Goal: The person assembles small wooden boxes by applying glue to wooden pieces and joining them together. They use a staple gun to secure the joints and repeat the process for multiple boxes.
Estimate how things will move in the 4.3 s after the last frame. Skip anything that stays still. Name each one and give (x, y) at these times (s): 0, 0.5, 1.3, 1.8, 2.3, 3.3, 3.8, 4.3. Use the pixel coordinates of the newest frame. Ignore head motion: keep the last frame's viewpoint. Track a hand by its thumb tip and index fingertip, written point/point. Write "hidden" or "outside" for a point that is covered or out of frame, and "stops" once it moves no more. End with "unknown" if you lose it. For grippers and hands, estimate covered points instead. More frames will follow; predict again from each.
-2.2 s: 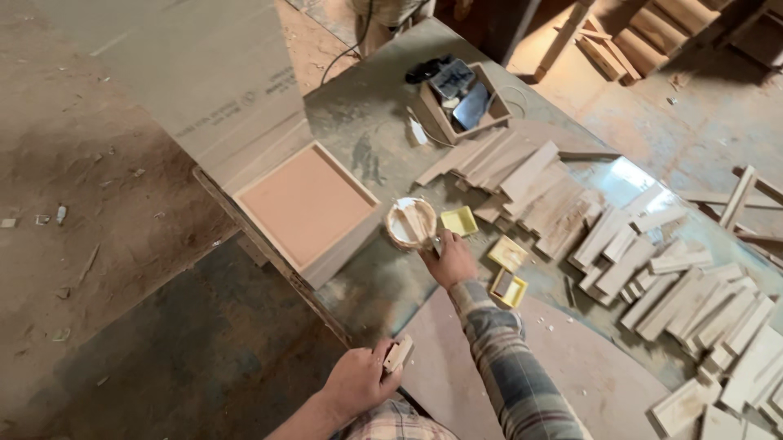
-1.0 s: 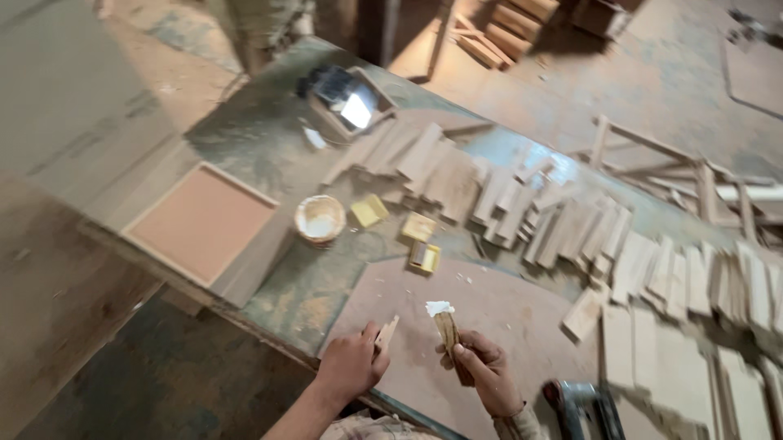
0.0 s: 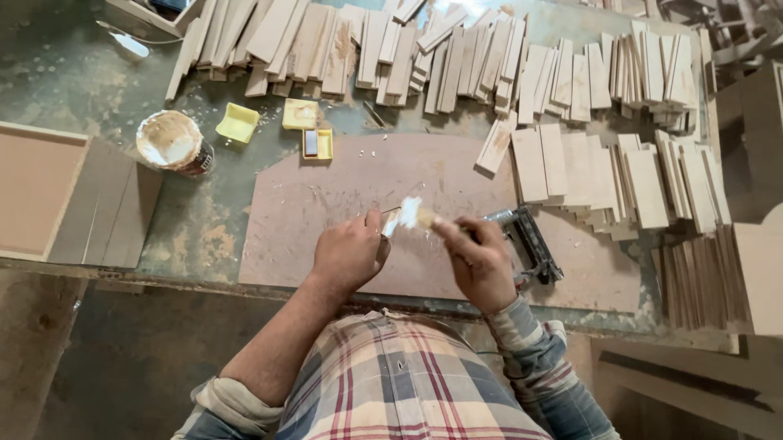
wooden glue spreader stick: (431, 220) (447, 208) (444, 237) (438, 234) (428, 238) (387, 215) (370, 175) (340, 159)
grooved wooden strip: (391, 222) (401, 226) (366, 213) (370, 211) (363, 216) (329, 193) (303, 177) (295, 174)
grooved wooden strip: (389, 211) (396, 217) hidden hidden (372, 236) (343, 208) hidden hidden
left hand: (382, 238)/(373, 228) (384, 242)/(382, 237) (368, 229)/(364, 227) (336, 215)/(343, 217) (330, 219)/(336, 221) (303, 210)/(313, 211) (280, 195)/(290, 190) (272, 193)/(281, 188)
right hand: (448, 241)/(435, 222) (455, 238)/(447, 219) (455, 265)/(442, 242) (443, 251)/(440, 233) (437, 258)/(431, 243) (421, 235)/(409, 218) (403, 211)/(395, 188) (382, 211)/(372, 185)

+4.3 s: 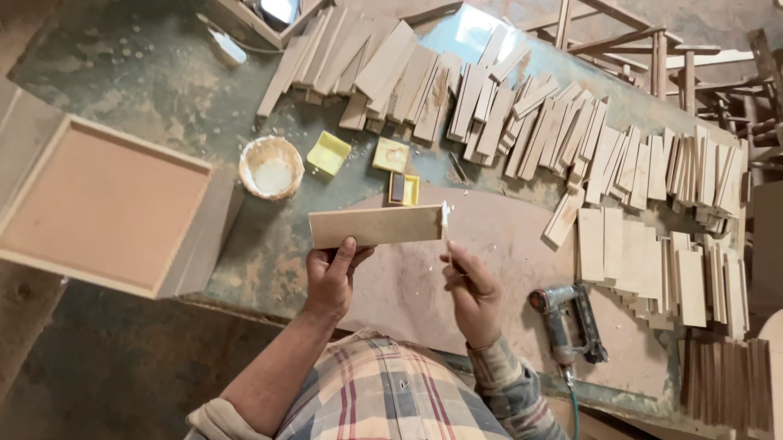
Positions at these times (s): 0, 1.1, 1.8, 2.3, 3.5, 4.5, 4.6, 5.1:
wooden glue spreader stick: (447, 238) (315, 199) stops
grooved wooden strip: (376, 226) (306, 298) (367, 257) stops
grooved wooden strip: hidden (338, 313) (445, 302) (444, 295) (479, 323) (437, 301) (439, 302) (439, 308)
square brown MDF panel: hidden hidden outside outside (601, 307) (502, 298) stops
left hand: (348, 241)/(355, 236) (323, 308)/(308, 285) (351, 253)/(337, 241) (433, 311)/(438, 280) (479, 326)/(489, 301) (450, 314)/(416, 260) (446, 315)/(414, 260) (419, 301)/(394, 322)
right hand: (456, 284)/(453, 257) (353, 318)/(341, 275) (449, 315)/(440, 321) (690, 401)/(742, 408) (563, 339)/(554, 339) (500, 337)/(499, 330) (502, 334)/(500, 328) (510, 326)/(508, 318)

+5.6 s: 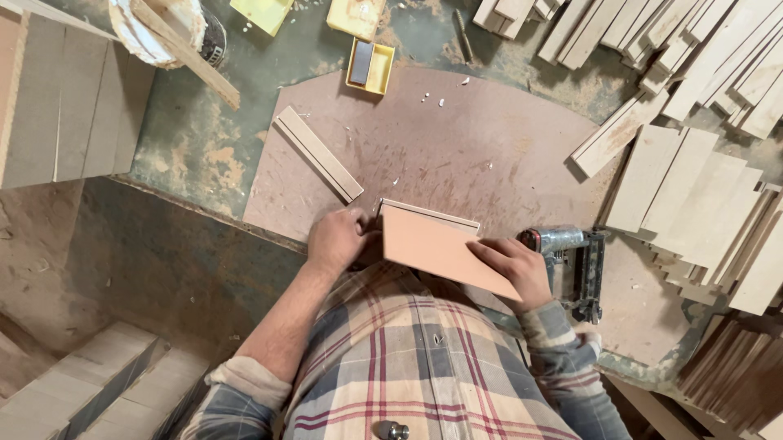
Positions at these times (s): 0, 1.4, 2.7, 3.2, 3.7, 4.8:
grooved wooden strip: (318, 154) (318, 154) (517, 375) (444, 341) (409, 279) (401, 278)
grooved wooden strip: (429, 215) (413, 215) (450, 213) stops
square brown MDF panel: (440, 248) (418, 243) (446, 318) (400, 268) (394, 266) (392, 265)
left hand: (372, 233)/(365, 223) (354, 221)/(359, 212) (433, 337)/(421, 273) (376, 252)/(361, 209) (372, 221)/(390, 208) (376, 212)/(393, 203)
right hand: (477, 268)/(472, 241) (470, 255)/(469, 236) (526, 352)/(526, 306) (505, 326)/(473, 301) (469, 295)/(432, 274) (462, 283)/(423, 264)

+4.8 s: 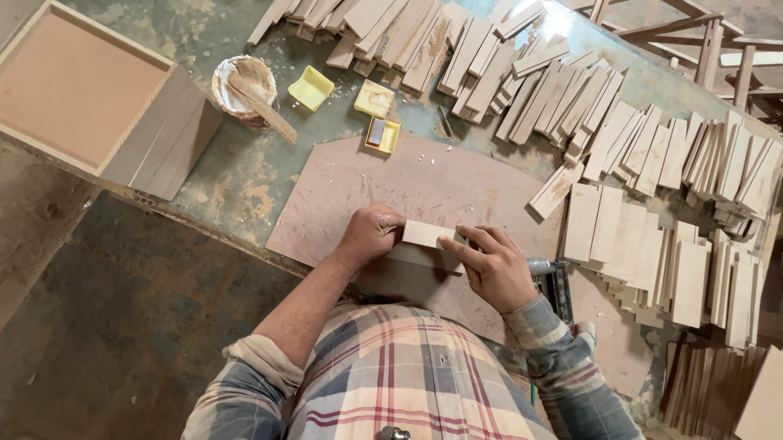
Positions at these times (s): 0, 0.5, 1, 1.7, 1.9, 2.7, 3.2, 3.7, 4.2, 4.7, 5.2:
grooved wooden strip: (433, 236) (451, 233) (458, 235) stops
square brown MDF panel: (410, 265) (419, 250) (427, 247) stops
grooved wooden side strip: hidden hidden hidden hidden hidden hidden (647, 248) (632, 297) (543, 280) (512, 272) (500, 257)
grooved wooden side strip: hidden hidden hidden hidden hidden hidden (420, 45) (433, 55) (318, 235) (346, 221) (368, 222)
pneumatic staple gun: (552, 288) (552, 287) (552, 297) (556, 309) stops
left hand: (394, 230)/(407, 222) (382, 232)/(379, 215) (358, 243)/(359, 239) (373, 255)/(370, 256) (373, 252)/(369, 253) (308, 226)/(295, 223) (424, 96)/(410, 81) (411, 88)/(397, 88) (339, 245)/(334, 246) (358, 235)/(354, 238) (375, 240)/(383, 221)
right hand: (467, 257)/(442, 238) (519, 286)/(544, 268) (569, 318)/(589, 310) (666, 284)/(695, 280) (704, 306)/(737, 305) (620, 190)/(631, 194) (603, 275)/(601, 263) (587, 299)/(585, 283) (530, 278)/(538, 286) (475, 268)/(478, 268) (460, 263)/(462, 261)

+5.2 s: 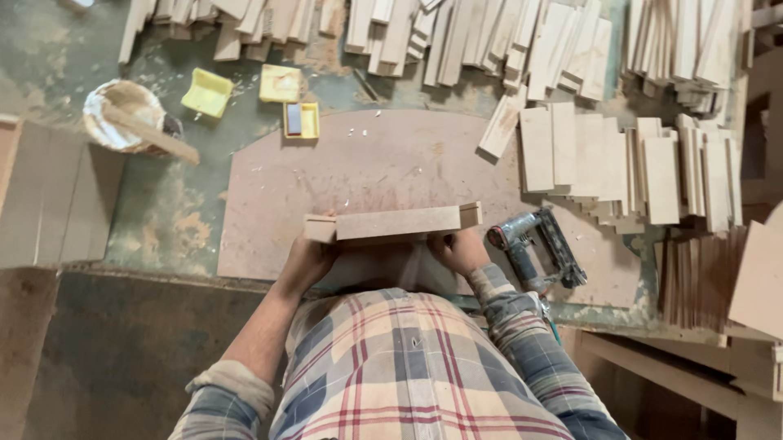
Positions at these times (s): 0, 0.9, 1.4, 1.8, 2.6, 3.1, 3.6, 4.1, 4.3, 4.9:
grooved wooden strip: (398, 222) (395, 222) (394, 225) (396, 229) (392, 220) (413, 164) hidden hidden hidden hidden
square brown MDF panel: (391, 243) (393, 242) (390, 247) (394, 250) (389, 242) (415, 218) (420, 190) (424, 186) stops
grooved wooden side strip: (470, 216) (461, 216) (458, 222) (461, 224) (457, 215) (468, 224) (442, 193) (446, 191) (442, 192) (447, 197)
grooved wooden side strip: (321, 229) (331, 228) (326, 232) (332, 235) (326, 226) (375, 204) hidden hidden hidden hidden
left hand: (338, 240)/(339, 219) (337, 249)/(340, 221) (335, 252)/(341, 226) (339, 248)/(346, 223) (339, 241)/(341, 218) (373, 241)/(376, 225) (413, 261)/(419, 226) (444, 263)/(451, 250) (443, 261)/(451, 251) (437, 267)/(449, 256)
right hand: (431, 236)/(434, 231) (431, 242)/(431, 235) (435, 246)/(430, 236) (432, 247)/(431, 241) (432, 235)/(431, 229) (464, 292)/(491, 266) (450, 244)/(458, 240) (480, 254)/(510, 226) (457, 275)/(461, 252) (473, 267)/(489, 245)

